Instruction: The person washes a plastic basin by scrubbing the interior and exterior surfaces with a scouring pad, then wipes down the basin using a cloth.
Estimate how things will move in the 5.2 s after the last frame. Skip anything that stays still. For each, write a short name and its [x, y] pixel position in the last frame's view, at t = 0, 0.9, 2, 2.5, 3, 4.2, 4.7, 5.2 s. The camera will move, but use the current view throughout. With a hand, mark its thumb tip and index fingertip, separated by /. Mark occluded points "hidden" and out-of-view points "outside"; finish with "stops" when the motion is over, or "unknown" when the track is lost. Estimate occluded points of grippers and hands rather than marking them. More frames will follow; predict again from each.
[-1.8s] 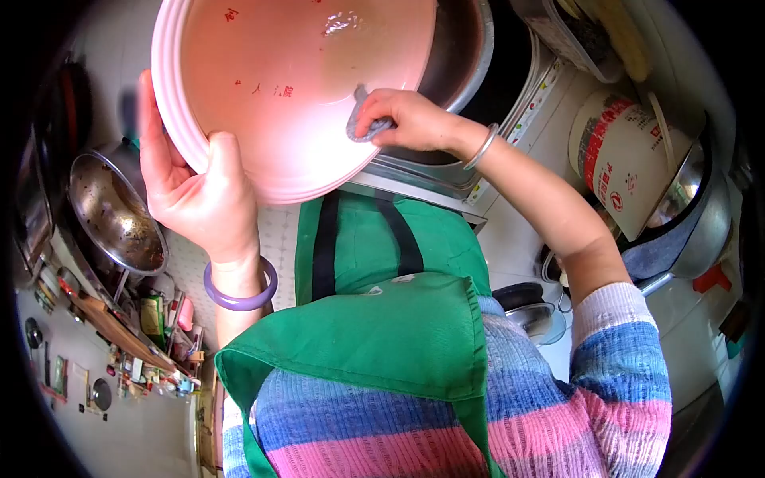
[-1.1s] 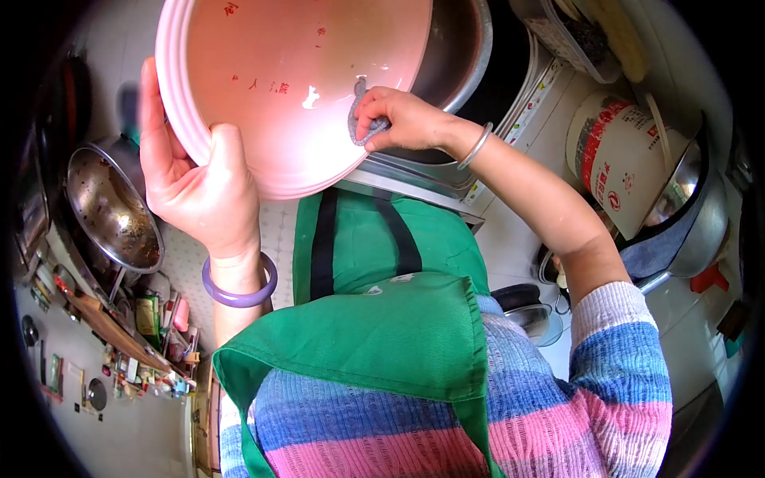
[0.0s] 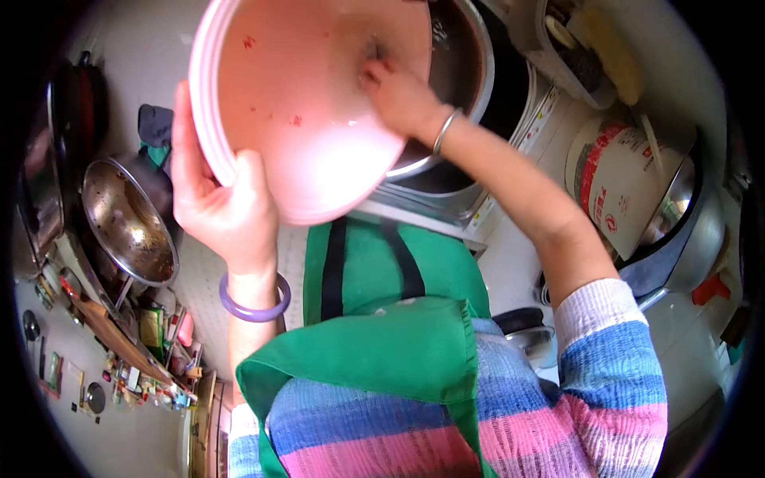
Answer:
pink plastic basin: [311, 91] [321, 74] [334, 80] [351, 91] [342, 86] [330, 87] [352, 120] [327, 97]
small gray scouring cloth: [375, 54] [321, 162] [233, 84] [224, 125] [240, 67] [255, 144] [251, 184] [231, 115]
left hand: [240, 150]/[179, 92] [227, 137]/[178, 90] [226, 119]/[200, 99] [209, 132]/[213, 111] [212, 137]/[213, 114] [242, 175]/[218, 151] [201, 123]/[213, 106] [205, 157]/[208, 129]
right hand: [375, 94]/[366, 83] [345, 167]/[332, 166] [248, 99]/[236, 83] [227, 120]/[225, 107] [233, 61]/[239, 56] [244, 144]/[245, 136] [251, 172]/[251, 163] [223, 118]/[227, 111]

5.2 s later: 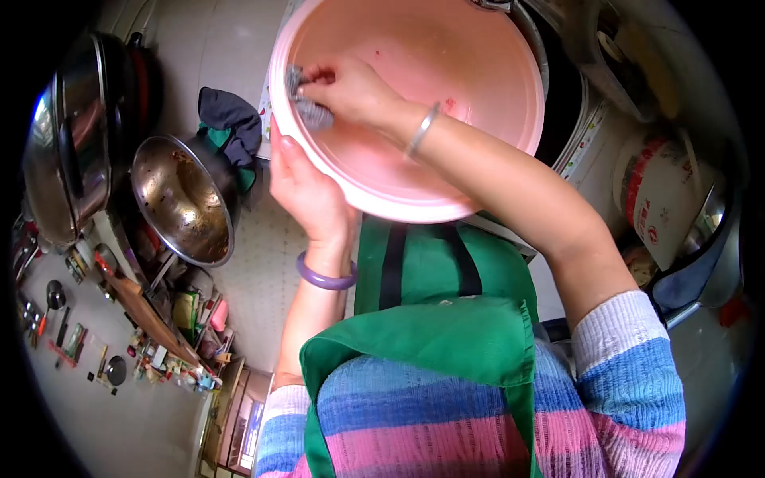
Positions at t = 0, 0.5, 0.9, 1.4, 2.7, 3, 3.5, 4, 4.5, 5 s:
pink plastic basin: [408, 93] [421, 80] [417, 80] [418, 83] [411, 94] stops
small gray scouring cloth: [306, 102] [369, 174] [388, 177] [453, 178] [437, 177] [443, 175] [413, 177] [411, 179] [409, 182] [382, 182]
left hand: [285, 137]/[285, 112] [277, 73]/[292, 53] [283, 101]/[290, 78] [286, 94]/[297, 71] [323, 116]/[300, 89] [322, 115]/[303, 89] [321, 112]/[302, 90] [324, 114]/[301, 88] [323, 117]/[301, 95] [329, 120]/[306, 96]
right hand: [299, 104]/[301, 98] [367, 165]/[362, 158] [376, 170]/[369, 162] [451, 184]/[443, 174] [454, 195]/[445, 189] [461, 192]/[452, 188] [434, 199]/[423, 190] [469, 111]/[459, 106] [426, 191]/[411, 180] [404, 192]/[389, 184]

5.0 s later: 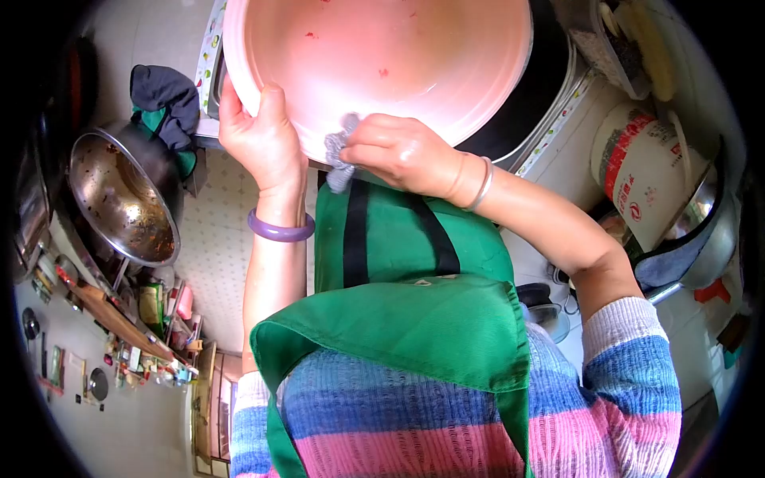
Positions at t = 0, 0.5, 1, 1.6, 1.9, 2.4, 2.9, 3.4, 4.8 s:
pink plastic basin: [377, 50] [374, 50] [375, 46] [389, 36] [382, 37] [380, 38] [399, 44] [396, 45] [396, 52]
small gray scouring cloth: [341, 153] [371, 150] [406, 140] [427, 124] [303, 116] [299, 112] [304, 111] [313, 115] [343, 143]
left hand: [273, 82]/[246, 56] [268, 81]/[246, 56] [266, 79]/[242, 54] [262, 35]/[238, 6] [268, 64]/[245, 47] [264, 76]/[248, 62] [275, 36]/[245, 14] [243, 53]/[244, 32] [243, 47]/[247, 26]
right hand: [368, 164]/[350, 155] [393, 165]/[384, 159] [427, 157]/[417, 149] [444, 135]/[429, 128] [326, 141]/[305, 121] [318, 134]/[295, 112] [330, 133]/[305, 108] [335, 134]/[311, 114] [366, 147]/[340, 137]

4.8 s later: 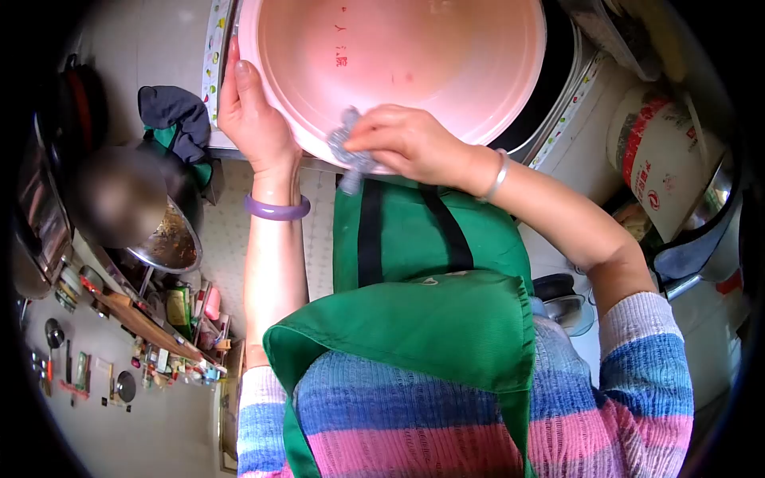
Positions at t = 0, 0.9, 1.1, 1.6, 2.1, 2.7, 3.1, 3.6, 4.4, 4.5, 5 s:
pink plastic basin: [392, 53] [396, 29] [396, 30] [398, 31] [396, 33] [391, 30] [393, 31] [401, 36] [321, 66] [333, 72] [383, 58]
small gray scouring cloth: [349, 148] outside [260, 2] outside outside [450, 13] [292, 67] outside [441, 17] [428, 23] hidden
left hand: [239, 66]/[241, 43] [254, 96]/[247, 75] [252, 95]/[244, 73] [255, 93]/[246, 70] [256, 100]/[253, 81] [245, 85]/[241, 64] [244, 89]/[241, 68] [242, 74]/[246, 53] [138, 78]/[141, 41] [114, 65]/[131, 21] unknown
right hand: [372, 150]/[345, 143] outside [273, 13]/outside outside [365, 7]/outside [470, 52]/[457, 37] [322, 107]/[288, 82] outside [476, 55]/[482, 19] [455, 83]/[456, 51] [442, 117]/[438, 130]

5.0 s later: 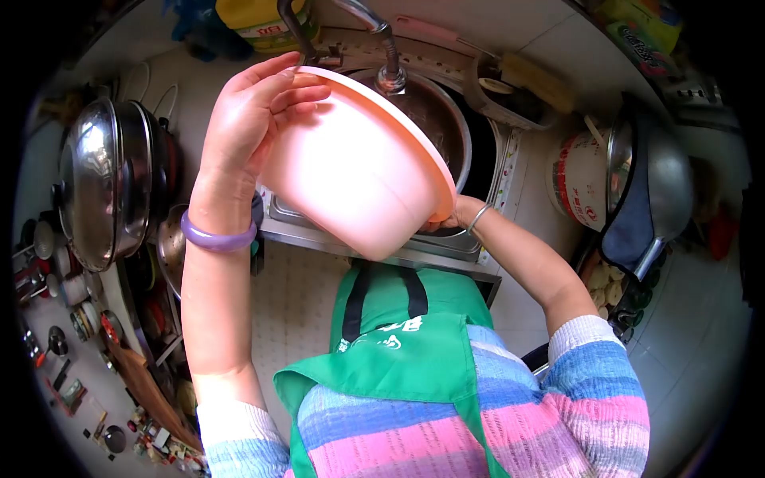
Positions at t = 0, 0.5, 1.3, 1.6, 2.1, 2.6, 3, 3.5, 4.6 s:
pink plastic basin: [356, 163] [323, 188] [243, 232] [226, 228] [120, 208] [114, 115] [117, 66] [388, 308] [369, 197]
left hand: [290, 69]/[294, 58] [230, 139]/[209, 125] [183, 330]/[141, 291] [177, 317]/[137, 296] [135, 317]/[71, 333] [126, 279]/[59, 298] [120, 293]/[56, 313] [277, 384]/[293, 420] [243, 283]/[208, 265]
right hand: [406, 204]/[405, 213] [413, 213]/[406, 193] [380, 211]/[392, 157] [378, 182]/[393, 121] [294, 196]/[245, 177] [370, 185]/[356, 179] [413, 164]/[425, 158] [465, 153]/[463, 157] [470, 172]/[463, 160]

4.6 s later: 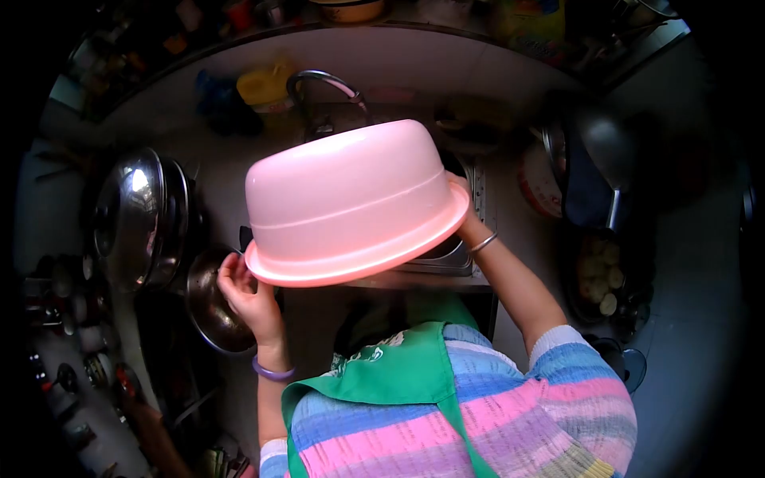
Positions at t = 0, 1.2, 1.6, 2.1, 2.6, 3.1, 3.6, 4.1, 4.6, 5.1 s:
pink plastic basin: [353, 203] [287, 192] [295, 179] [310, 185] [311, 169] [278, 197] [283, 207] [287, 212] [291, 211] [311, 204]
small gray scouring cloth: hidden hidden [368, 181] [313, 159] [288, 201] [317, 122] [350, 178] [345, 190] [260, 177] [378, 177]
left hand: [263, 262]/[237, 253] [271, 229]/[258, 203] [281, 209]/[276, 180] [296, 222]/[297, 181] [289, 216]/[292, 175] [240, 258]/[242, 215] [248, 257]/[242, 219] [256, 263]/[250, 224] [239, 215]/[260, 194] [239, 241]/[257, 218]
right hand: [429, 184]/[422, 177] [348, 193]/[342, 177] [368, 180]/[361, 179] [317, 168]/[299, 148] [309, 200]/[282, 182] [317, 117]/[301, 115] [353, 176]/[344, 157] [351, 207]/[342, 180] [273, 211]/[259, 183] [370, 206]/[381, 165]

